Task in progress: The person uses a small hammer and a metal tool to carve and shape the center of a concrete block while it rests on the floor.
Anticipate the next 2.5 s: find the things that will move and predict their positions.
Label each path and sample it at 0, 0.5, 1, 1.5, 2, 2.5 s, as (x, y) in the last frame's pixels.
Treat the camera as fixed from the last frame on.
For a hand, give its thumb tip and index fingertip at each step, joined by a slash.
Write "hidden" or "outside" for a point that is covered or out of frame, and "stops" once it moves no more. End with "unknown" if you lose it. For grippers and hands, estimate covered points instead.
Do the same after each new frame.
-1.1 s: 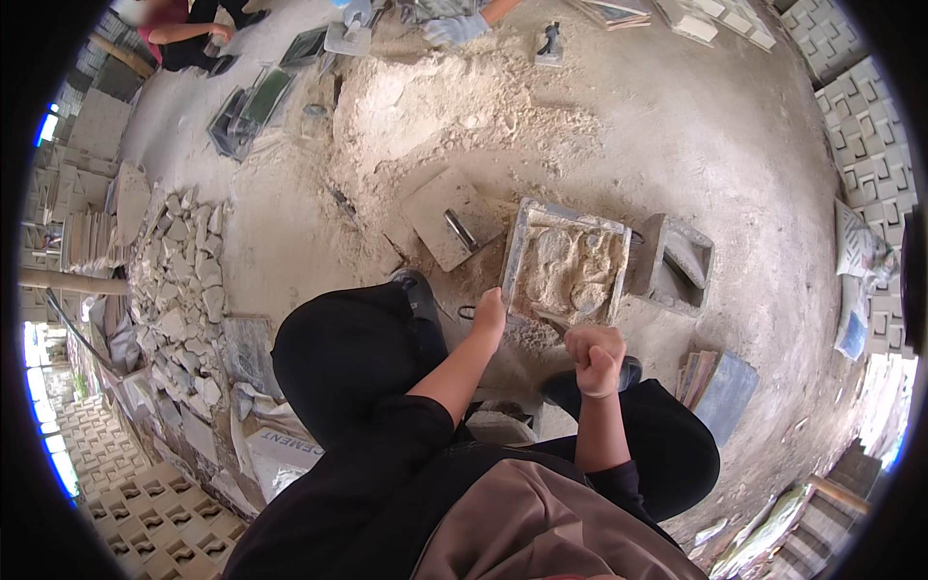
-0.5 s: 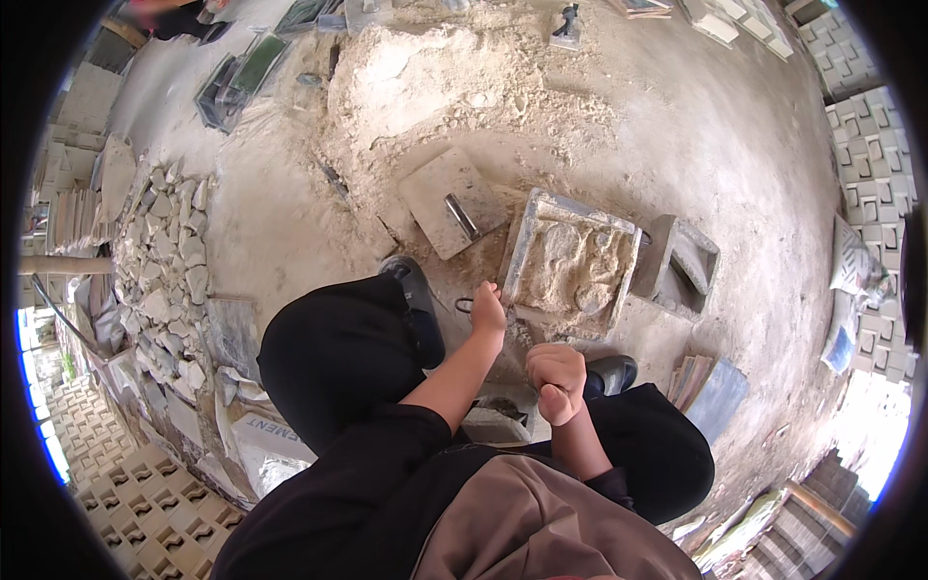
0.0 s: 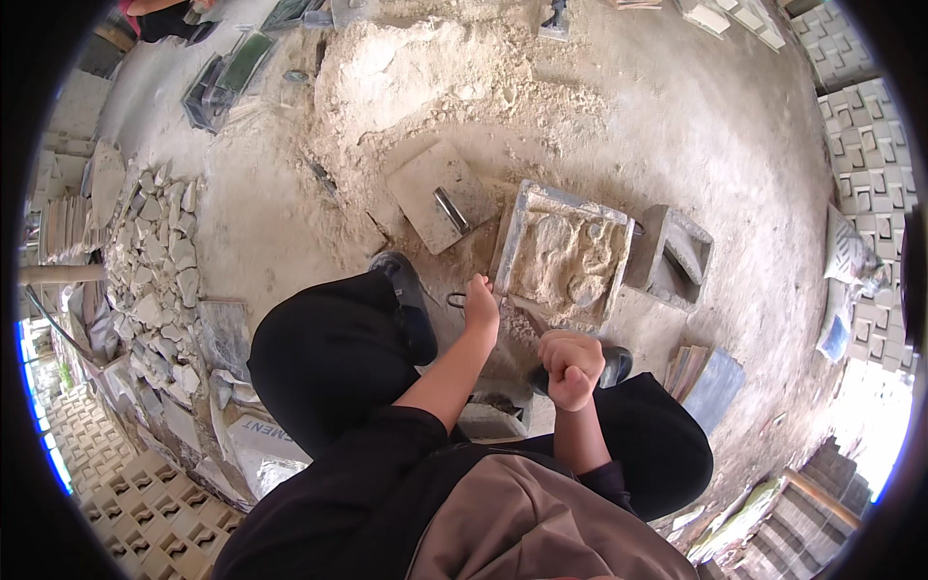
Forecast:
slender rusty metal tool: (538, 325) (525, 332) (540, 326) (523, 333) (547, 327) (581, 326)
right hand: (573, 366)/(563, 375) (546, 366)/(544, 377) (582, 355)/(565, 370) (547, 356)/(544, 368) (585, 353)/(579, 368) (643, 341)/(626, 362)

